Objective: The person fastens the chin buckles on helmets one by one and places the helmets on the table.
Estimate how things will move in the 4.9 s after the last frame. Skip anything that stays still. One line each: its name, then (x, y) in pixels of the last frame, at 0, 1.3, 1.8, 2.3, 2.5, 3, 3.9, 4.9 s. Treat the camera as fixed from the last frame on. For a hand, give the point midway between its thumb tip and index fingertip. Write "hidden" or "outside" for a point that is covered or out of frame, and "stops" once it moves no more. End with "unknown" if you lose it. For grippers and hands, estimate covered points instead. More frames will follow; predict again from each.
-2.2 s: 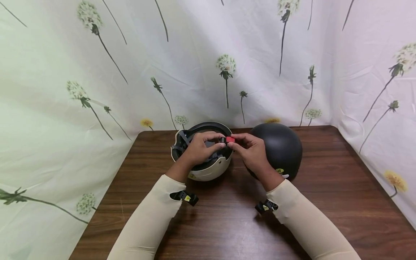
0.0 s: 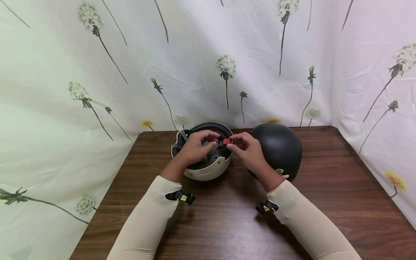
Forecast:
left hand: (209, 140) (211, 152) (212, 159) (213, 161) (212, 165) (211, 169) (212, 163) (210, 155)
right hand: (220, 142) (222, 150) (223, 151) (224, 152) (224, 153) (224, 153) (225, 150) (227, 147)

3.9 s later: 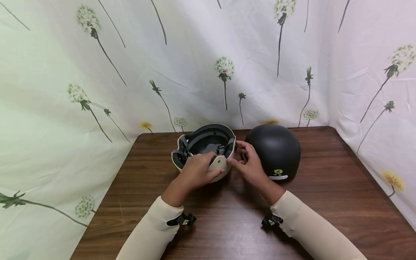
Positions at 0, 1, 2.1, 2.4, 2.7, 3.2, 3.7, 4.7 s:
cream helmet: (205, 152) (209, 153) (213, 151) (212, 150) (212, 150) (210, 148) (209, 146) (213, 148)
left hand: (211, 164) (209, 156) (194, 145) (191, 142) (189, 141) (181, 138) (176, 136) (186, 138)
right hand: (224, 150) (226, 147) (229, 145) (231, 145) (232, 145) (231, 146) (229, 151) (230, 150)

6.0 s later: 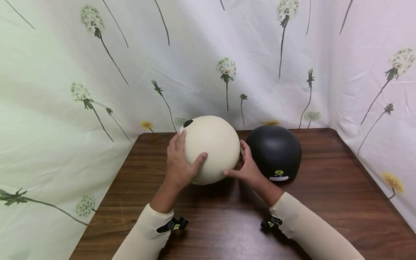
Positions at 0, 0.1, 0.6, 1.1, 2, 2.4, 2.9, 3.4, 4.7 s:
left hand: (187, 142) (186, 141) (186, 140) (184, 140) (190, 144) (190, 144) (192, 146) (194, 147) (195, 153)

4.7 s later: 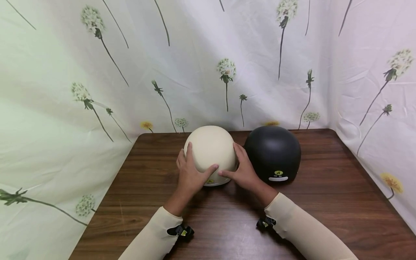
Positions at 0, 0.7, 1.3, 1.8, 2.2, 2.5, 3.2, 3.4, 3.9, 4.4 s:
left hand: (195, 153) (196, 152) (195, 151) (195, 150) (194, 148) (199, 148) (219, 150) (225, 151) (242, 155) (251, 155)
right hand: (218, 155) (218, 155) (219, 155) (218, 155) (220, 155) (224, 156) (247, 154) (253, 153) (270, 149) (282, 143)

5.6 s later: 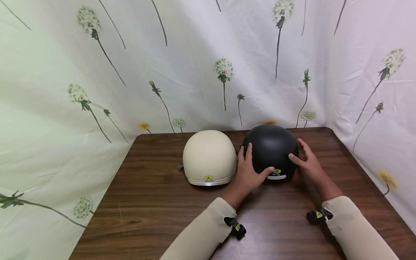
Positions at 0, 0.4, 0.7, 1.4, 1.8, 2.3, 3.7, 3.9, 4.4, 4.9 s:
black helmet: (270, 152) (271, 152) (271, 152) (271, 152) (272, 151) (273, 149) (276, 143) (277, 142) stops

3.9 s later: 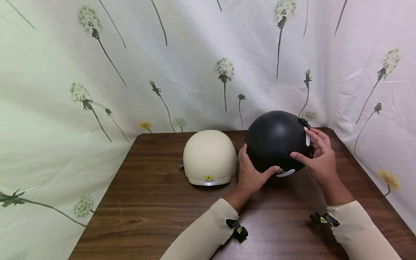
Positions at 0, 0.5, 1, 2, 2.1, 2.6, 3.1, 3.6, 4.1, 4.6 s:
left hand: (252, 154) (253, 153) (253, 153) (252, 148) (251, 147) (256, 150) (253, 150) (252, 149) (250, 146) (247, 145)
right hand: (290, 142) (292, 142) (291, 141) (282, 144) (282, 146) (281, 148) (275, 151) (275, 149) (274, 150) (274, 152)

